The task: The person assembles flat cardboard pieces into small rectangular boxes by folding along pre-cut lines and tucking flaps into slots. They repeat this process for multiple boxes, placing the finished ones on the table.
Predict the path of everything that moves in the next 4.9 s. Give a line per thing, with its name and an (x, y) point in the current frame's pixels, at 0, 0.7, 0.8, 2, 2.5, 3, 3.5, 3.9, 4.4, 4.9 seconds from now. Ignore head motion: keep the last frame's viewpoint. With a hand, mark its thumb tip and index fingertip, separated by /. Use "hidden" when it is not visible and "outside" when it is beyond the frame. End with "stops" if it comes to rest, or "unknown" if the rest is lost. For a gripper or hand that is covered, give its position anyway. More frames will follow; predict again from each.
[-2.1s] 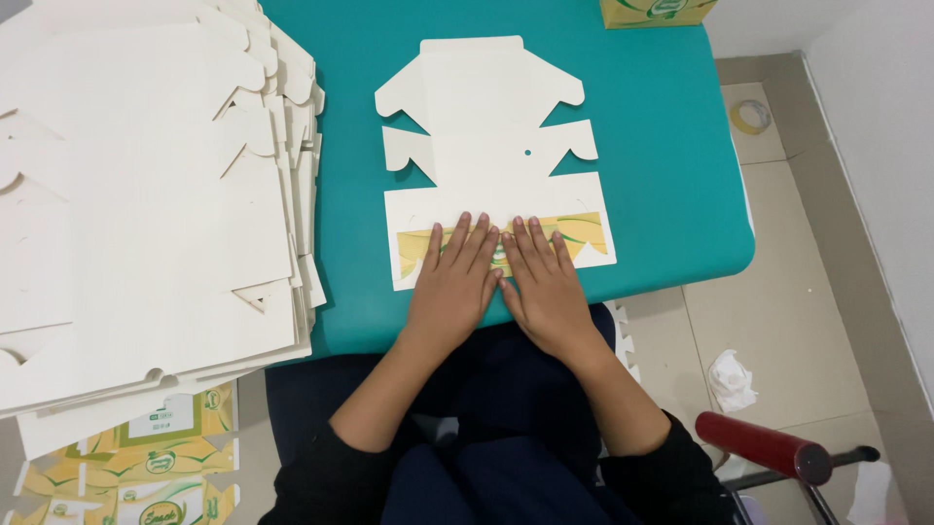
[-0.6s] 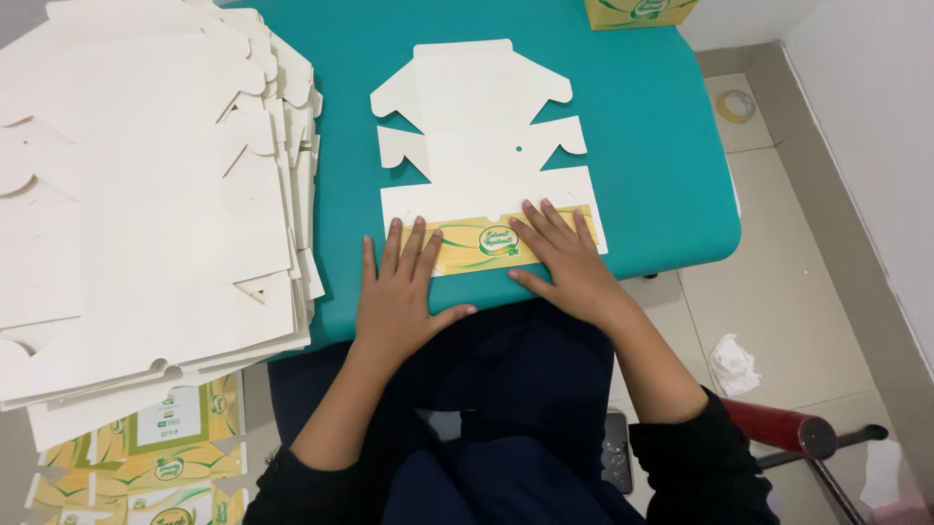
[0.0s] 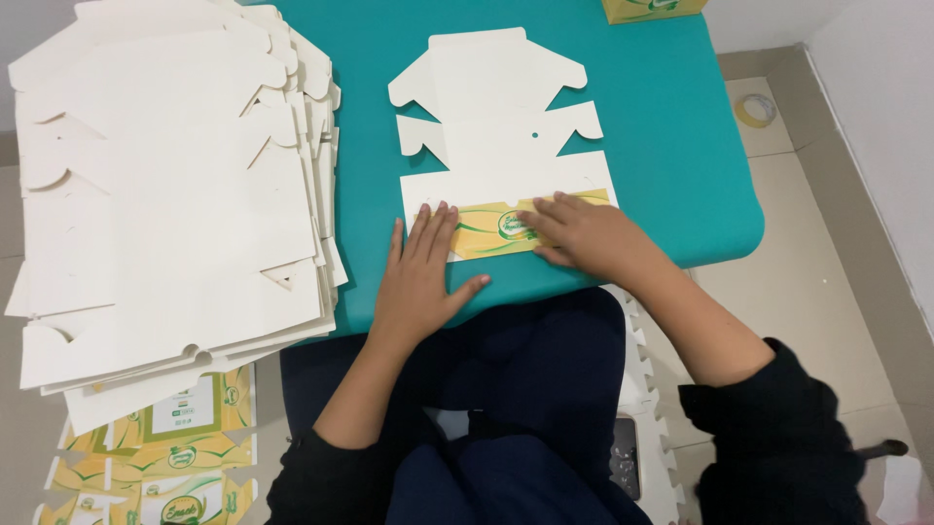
yellow and white cardboard box blank: (499, 149) (507, 190) (499, 188) (500, 184) (507, 187) (511, 194) (486, 154) stops
left hand: (493, 281)/(458, 211) (525, 303)/(523, 255) (531, 292)/(513, 229) (492, 287)/(477, 236) (467, 258)/(415, 197) (471, 265)/(398, 174) (420, 216)/(369, 169) (472, 259)/(464, 242) stops
right hand: (534, 250)/(524, 216) (538, 183)/(529, 175) (521, 166)/(510, 156) (550, 237)/(550, 211) (534, 249)/(581, 188) (533, 260)/(593, 195) (480, 266)/(491, 219) (476, 254)/(477, 231) (467, 248)/(466, 232) (569, 230)/(568, 226)

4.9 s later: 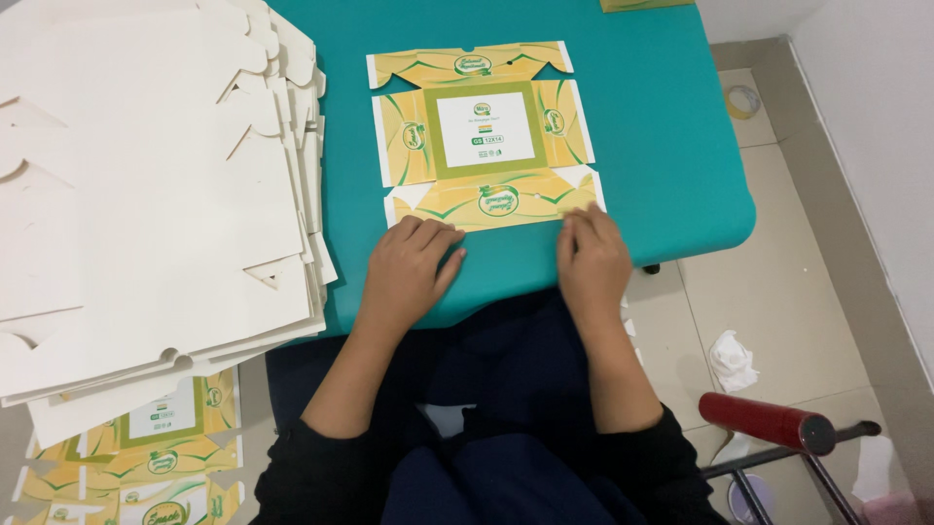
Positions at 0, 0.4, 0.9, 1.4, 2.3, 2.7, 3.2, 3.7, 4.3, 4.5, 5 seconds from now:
yellow and white cardboard box blank: (485, 139) (489, 138) (490, 137) (514, 119) (525, 140) (515, 136) (511, 133) (511, 135) (511, 129) stops
left hand: (464, 249)/(460, 238) (463, 252)/(458, 240) (463, 252)/(458, 238) (471, 259)/(467, 228) (407, 224)/(413, 206) (403, 215)/(361, 175) (417, 230)/(414, 207) (426, 239)/(434, 205) (425, 236)/(429, 206) (425, 241)/(433, 202) (435, 243)/(443, 202)
right hand: (567, 223)/(566, 218) (478, 244)/(474, 230) (612, 153)/(614, 152) (623, 120)/(619, 113) (507, 250)/(515, 218) (424, 245)/(428, 199) (426, 235)/(429, 199) (472, 252)/(454, 233) (477, 196)/(472, 155) (490, 184)/(511, 130) (486, 212)/(485, 194)

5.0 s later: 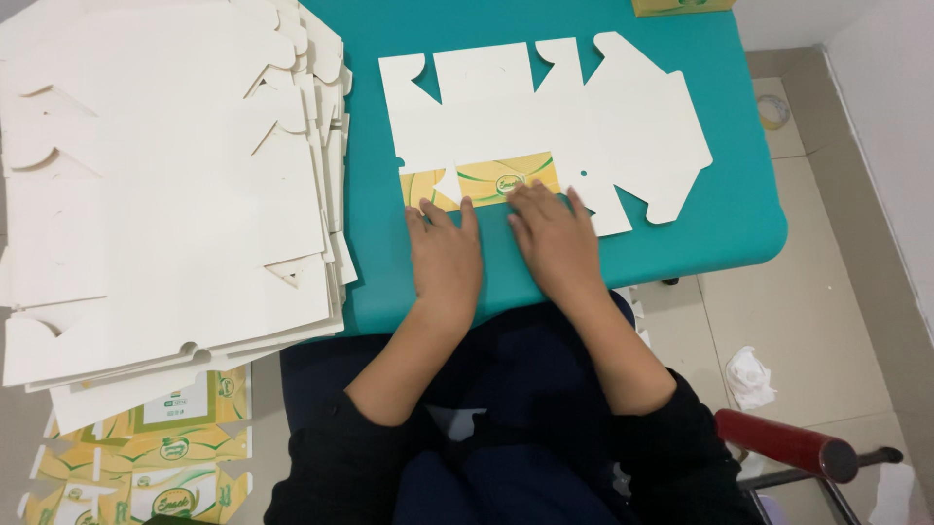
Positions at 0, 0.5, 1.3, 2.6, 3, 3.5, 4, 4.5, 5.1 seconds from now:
yellow and white cardboard box blank: (537, 128) (539, 130) (538, 129) (536, 125) (536, 124) (533, 123) (536, 126) (508, 119) (492, 143)
left hand: (454, 246)/(464, 204) (450, 245)/(464, 204) (538, 227)/(555, 187) (539, 235)/(562, 191) (539, 235)/(561, 193) (539, 234)/(562, 192) (551, 233)/(563, 193) (518, 207)/(509, 179) (488, 251)/(470, 202)
right hand: (507, 216)/(507, 197) (511, 220)/(522, 196) (600, 223)/(631, 201) (590, 207)/(597, 179) (638, 216)/(696, 178) (615, 190)/(616, 181) (655, 190)/(656, 167) (535, 289)/(542, 256) (505, 333)/(517, 292)

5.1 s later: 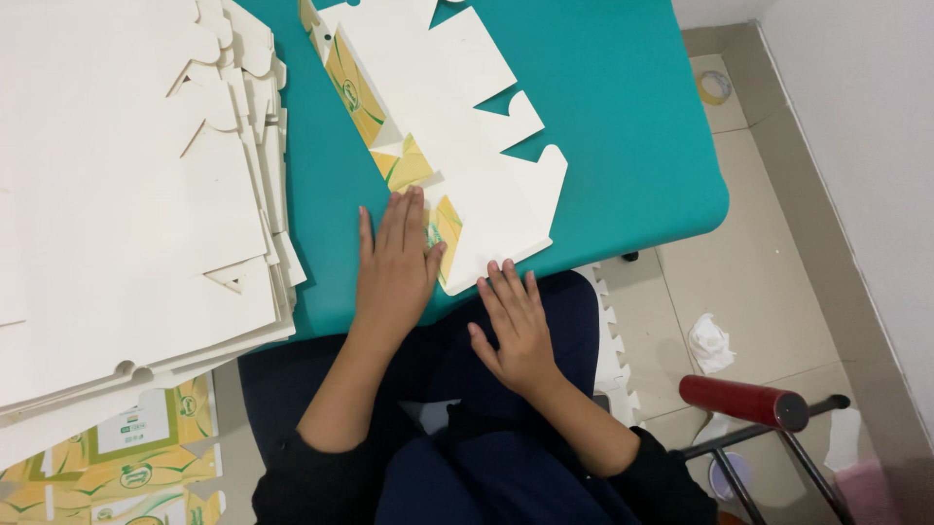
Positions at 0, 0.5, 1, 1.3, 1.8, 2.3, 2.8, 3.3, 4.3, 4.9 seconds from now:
yellow and white cardboard box blank: (438, 131) (436, 132) (438, 132) (458, 125) (593, 168) (524, 144) (514, 152) (507, 168) (496, 153) (496, 150)
left hand: (445, 241)/(421, 193) (469, 277)/(429, 206) (470, 277)/(440, 207) (458, 271)/(446, 212) (395, 247)/(377, 205) (403, 241)/(388, 200) (386, 229)/(368, 187) (381, 231)/(369, 202) (396, 248)/(372, 217) (474, 233)/(440, 187)
right hand: (468, 323)/(476, 280) (467, 296)/(458, 265) (480, 277)/(469, 251) (515, 265)/(519, 239) (520, 298)/(487, 249) (455, 235)/(442, 225) (418, 194)/(420, 138) (394, 209)/(387, 191) (411, 255)/(409, 214) (407, 262)/(413, 216)

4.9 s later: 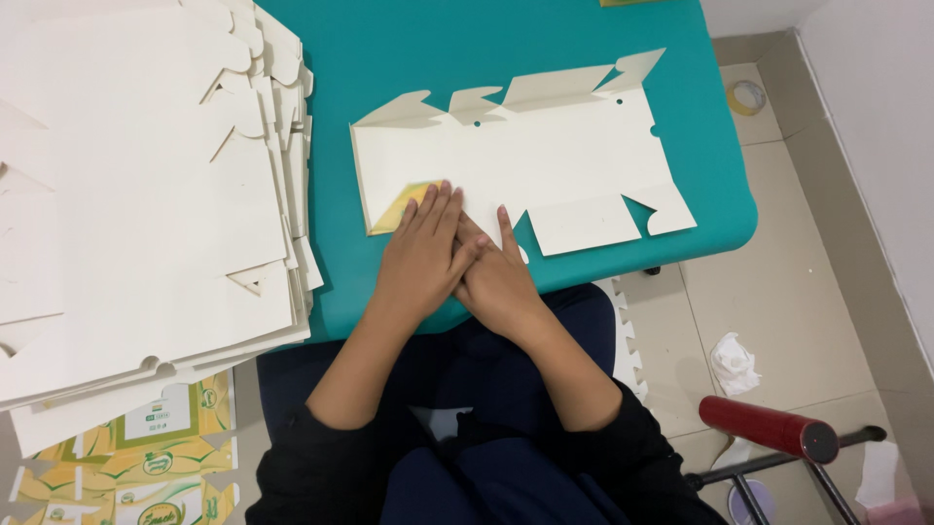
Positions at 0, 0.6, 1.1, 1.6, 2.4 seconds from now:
left hand: (493, 243)/(461, 196) (461, 230)/(461, 193) (466, 235)/(476, 200) (467, 236)/(479, 199) (471, 240)/(486, 206)
right hand: (424, 270)/(432, 224) (502, 271)/(495, 226) (500, 201)/(517, 172) (477, 235)/(487, 198) (499, 233)/(502, 207)

